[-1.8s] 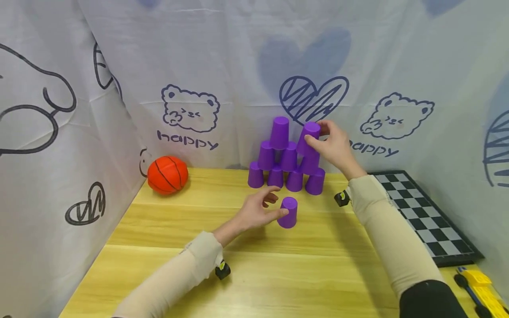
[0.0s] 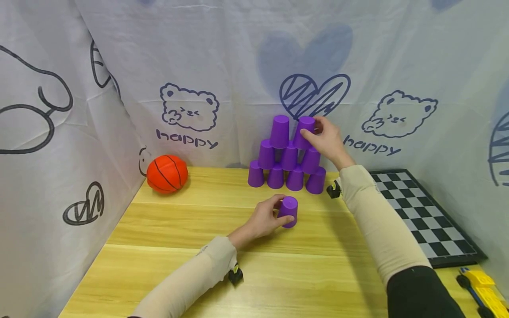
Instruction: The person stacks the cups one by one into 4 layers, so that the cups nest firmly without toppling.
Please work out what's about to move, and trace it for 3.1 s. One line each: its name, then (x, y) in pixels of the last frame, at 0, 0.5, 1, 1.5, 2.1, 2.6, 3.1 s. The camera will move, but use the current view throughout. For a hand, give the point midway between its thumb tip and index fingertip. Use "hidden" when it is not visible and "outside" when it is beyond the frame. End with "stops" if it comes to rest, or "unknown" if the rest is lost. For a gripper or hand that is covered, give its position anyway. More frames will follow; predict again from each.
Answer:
purple plastic cup: (288, 212) (288, 212) (283, 194) (281, 142) (291, 106) (296, 102) (296, 104)
left hand: (288, 206) (287, 205) (282, 188) (280, 140) (289, 104) (293, 100) (294, 101)
right hand: (302, 128) (303, 128) (320, 135) (323, 163) (320, 170) stops

